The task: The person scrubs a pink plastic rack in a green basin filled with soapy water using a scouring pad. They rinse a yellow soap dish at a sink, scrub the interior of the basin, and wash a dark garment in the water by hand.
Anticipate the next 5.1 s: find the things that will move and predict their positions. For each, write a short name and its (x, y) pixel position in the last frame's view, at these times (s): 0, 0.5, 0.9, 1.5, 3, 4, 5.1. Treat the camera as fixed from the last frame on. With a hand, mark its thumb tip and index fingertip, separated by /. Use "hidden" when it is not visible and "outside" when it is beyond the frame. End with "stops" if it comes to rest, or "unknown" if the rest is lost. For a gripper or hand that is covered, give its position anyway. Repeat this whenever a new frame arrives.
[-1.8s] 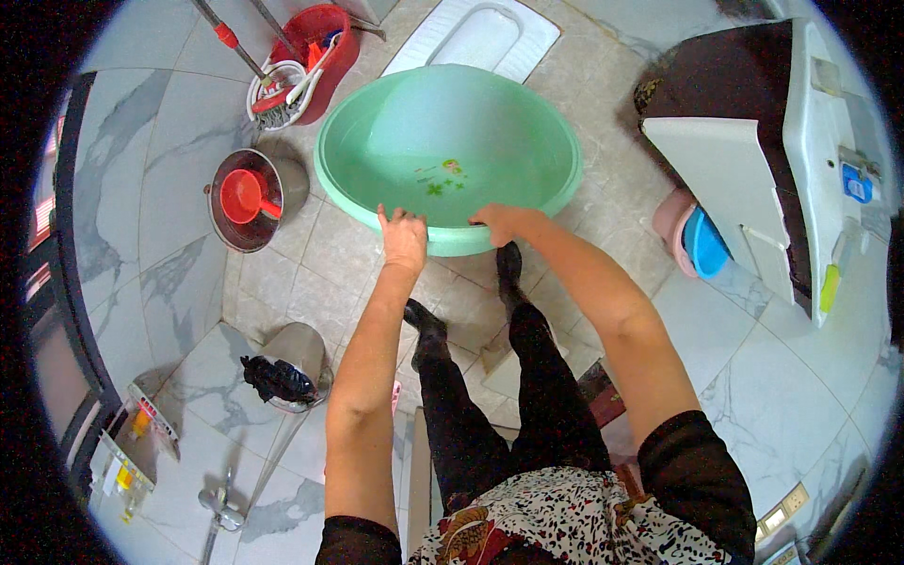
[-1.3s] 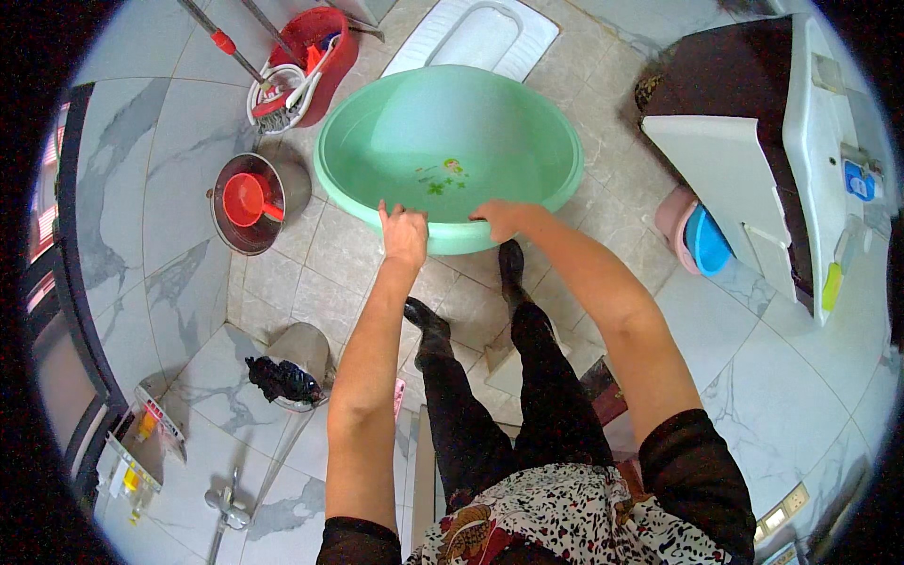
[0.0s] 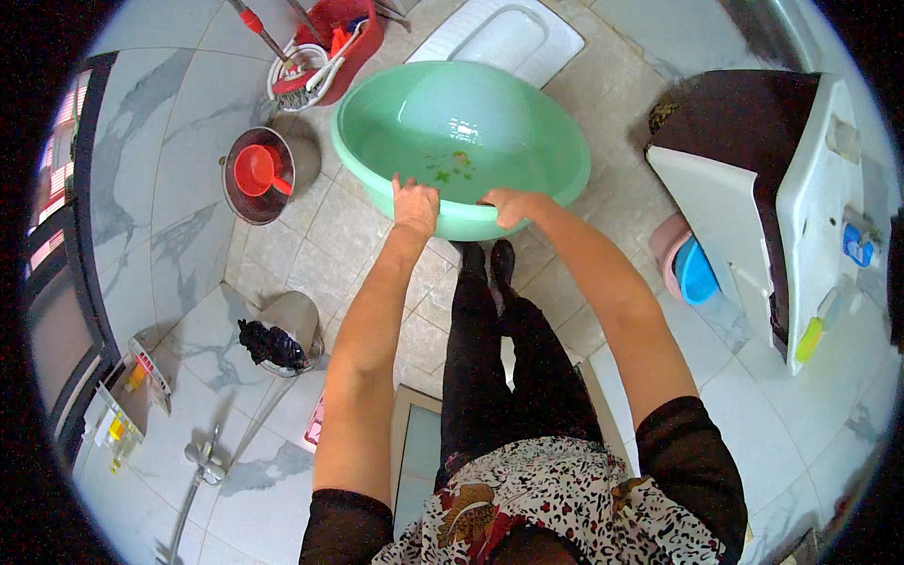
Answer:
green plastic basin: (460, 150) (466, 144) (468, 142) (472, 141) (492, 124) (514, 124) (392, 278)
steel wool scouring pad: (484, 202) (500, 189) (500, 192) (514, 181) hidden hidden (400, 291)
left hand: (431, 197)/(432, 199) (438, 182)/(439, 184) (442, 188)/(443, 188) (456, 187)/(457, 189) (446, 74)/(444, 80) (444, 86)/(447, 83) (393, 339)/(391, 323)
right hand: (505, 220)/(480, 209) (518, 204)/(491, 194) (517, 209)/(493, 198) (535, 193)/(513, 182) (534, 84)/(516, 81) (544, 44)/(528, 50) (412, 289)/(405, 286)

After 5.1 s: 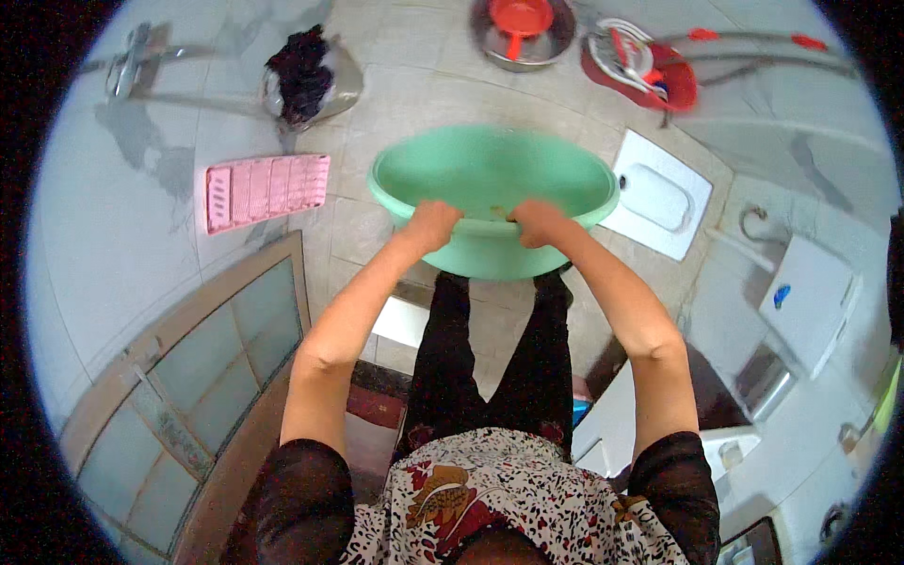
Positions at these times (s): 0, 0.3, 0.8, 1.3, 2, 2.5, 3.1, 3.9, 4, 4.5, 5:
green plastic basin: (493, 195) (431, 153) (436, 150) (430, 136) stops
steel wool scouring pad: (511, 218) (505, 207) (498, 196) (473, 192) (541, 120) outside hidden hidden hidden hidden hidden
left hand: (442, 225)/(456, 216) (419, 230)/(424, 222) (458, 238)/(460, 231) (437, 229)/(436, 219) (375, 256)/(377, 254) (371, 234)/(375, 231) (400, 189)/(401, 189) (429, 179)/(433, 180) (440, 191)/(444, 190) (404, 184)/(408, 178) (321, 228)/(320, 216)
right hand: (525, 231)/(516, 220) (480, 214)/(468, 206) (500, 212)/(488, 202) (474, 196)/(467, 185) (555, 121)/(557, 99) unknown

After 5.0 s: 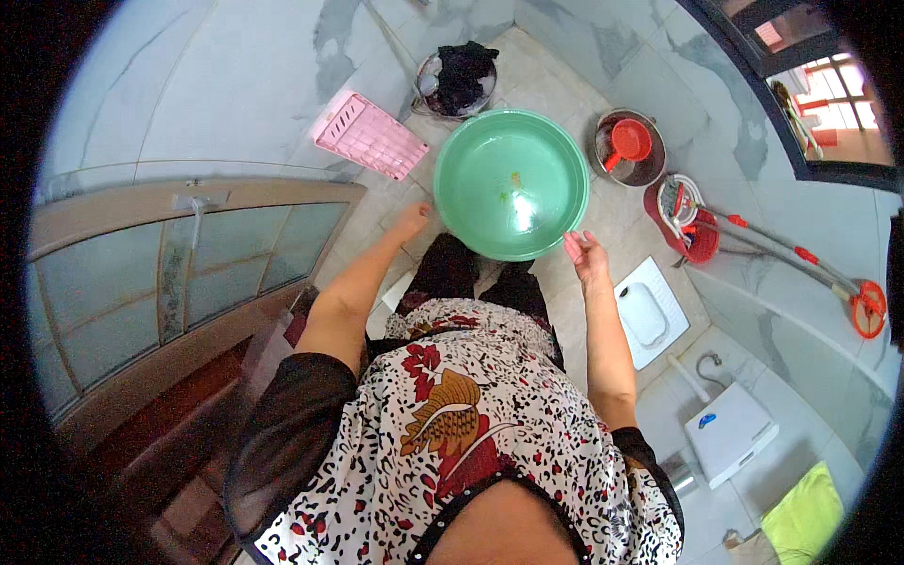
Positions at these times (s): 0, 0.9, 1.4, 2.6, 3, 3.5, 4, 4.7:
chrome shower head: hidden (431, 72) (431, 72) (424, 66) (407, 78) (397, 88) (435, 145) (467, 155)
steel bucket with pink handle grip: (455, 85) (455, 85) (455, 85) (455, 85) (444, 68) (451, 70) stops
left hand: (426, 214)/(426, 205) (419, 149)/(421, 145) (408, 102)/(402, 89) (400, 80)/(402, 74) (392, 86)/(394, 81) (401, 102)/(395, 99) (423, 144)/(423, 135) (453, 160)/(457, 156)
right hand: (581, 237)/(585, 228) (478, 237)/(477, 233) (497, 211)/(496, 206) (398, 51)/(405, 52) (388, 46)/(391, 51) (416, 40)/(416, 44) (434, 56)/(433, 52) (504, 177)/(500, 175)

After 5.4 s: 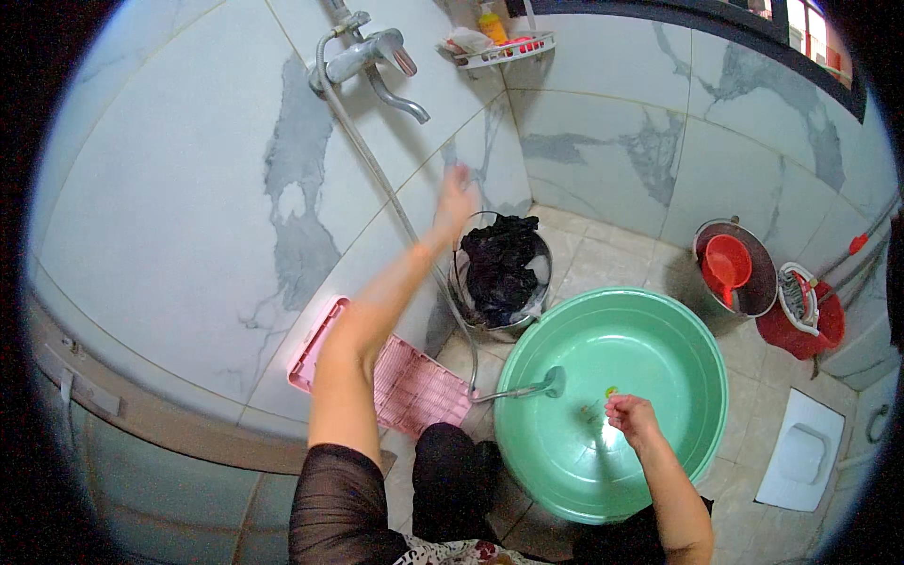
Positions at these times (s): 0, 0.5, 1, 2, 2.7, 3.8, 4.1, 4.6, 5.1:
chrome shower head: (551, 381) (551, 381) (551, 381) (550, 380) (543, 391) (529, 384) stops
black garment: (499, 266) (499, 266) (499, 266) (499, 266) (499, 266) (499, 266) (493, 254) (500, 274) (572, 330)
steel bucket with pink handle grip: (501, 278) (501, 278) (501, 278) (501, 278) (501, 278) (488, 279) (483, 277) (488, 282) (487, 291)
chrome faucet lever: (395, 54) (379, 67) hidden hidden hidden hidden hidden hidden hidden
left hand: (465, 184)/(458, 168) (387, 49)/(391, 52) (521, 273)/(530, 260) (518, 386)/(520, 378) (532, 394)/(534, 385) (528, 322)/(525, 296) (528, 329)/(528, 313) (515, 328)/(515, 330) (511, 322)/(510, 320)
right hand: (617, 397)/(611, 396) (614, 395)/(608, 398) (607, 393)/(599, 393) (577, 380)/(560, 374) (581, 413)/(579, 414) (472, 295)/(488, 269) (492, 309)/(495, 273) (515, 275)/(520, 270) (669, 344)/(657, 317)

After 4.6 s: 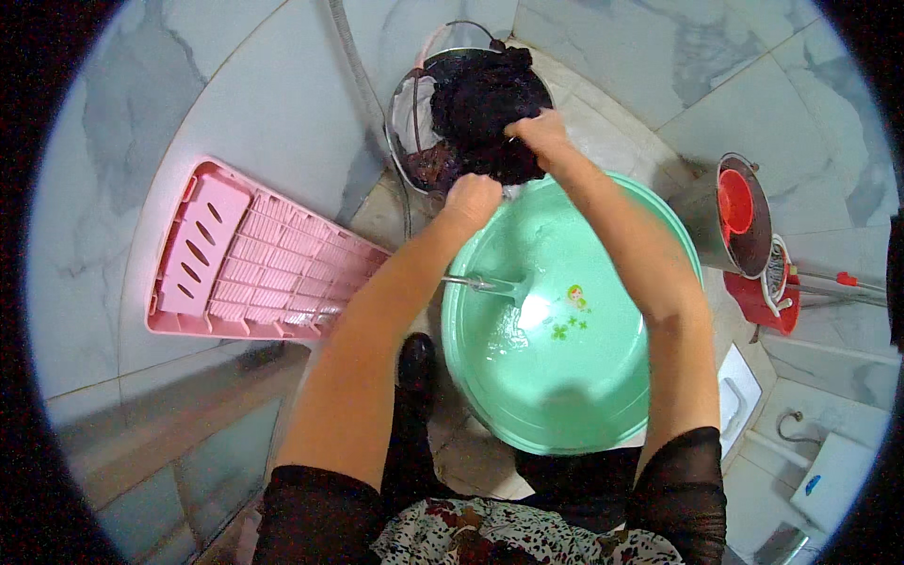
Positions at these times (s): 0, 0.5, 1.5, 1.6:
black garment: (490, 113) (634, 258) (549, 378) (549, 378)
steel bucket with pink handle grip: (470, 120) (467, 131) (455, 120) (452, 114)
right hand: (511, 120)/(514, 113) (727, 319)/(716, 271) (532, 176)/(547, 148) (511, 157)/(527, 125)

